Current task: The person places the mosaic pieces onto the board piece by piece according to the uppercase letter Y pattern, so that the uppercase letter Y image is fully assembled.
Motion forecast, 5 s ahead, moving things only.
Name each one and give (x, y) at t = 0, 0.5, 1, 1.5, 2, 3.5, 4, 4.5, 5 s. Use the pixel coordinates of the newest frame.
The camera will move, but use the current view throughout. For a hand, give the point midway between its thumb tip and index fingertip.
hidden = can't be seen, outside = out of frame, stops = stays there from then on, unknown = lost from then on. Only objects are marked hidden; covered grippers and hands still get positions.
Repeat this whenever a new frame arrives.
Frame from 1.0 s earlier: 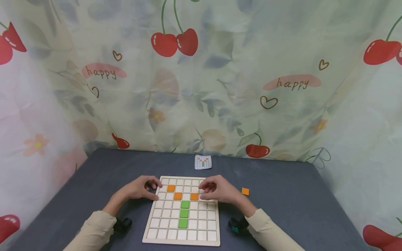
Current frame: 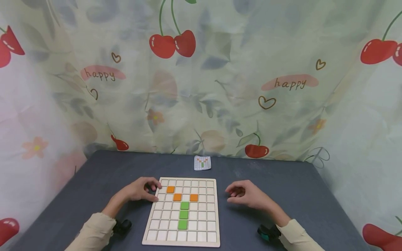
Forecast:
orange square mosaic tile: (245, 191) (245, 191) (245, 191) (245, 191) (245, 191) (238, 188) (228, 187) (219, 187) (210, 188)
right hand: (226, 194) (237, 189) (243, 187) (242, 189) (241, 190) (234, 186) (226, 185) (217, 185) (208, 187)

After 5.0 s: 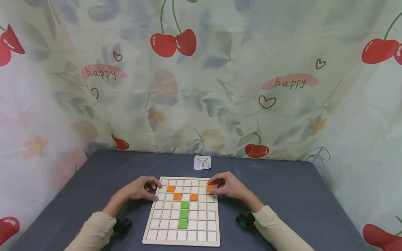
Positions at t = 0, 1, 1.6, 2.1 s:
right hand: (208, 186) (200, 187) stops

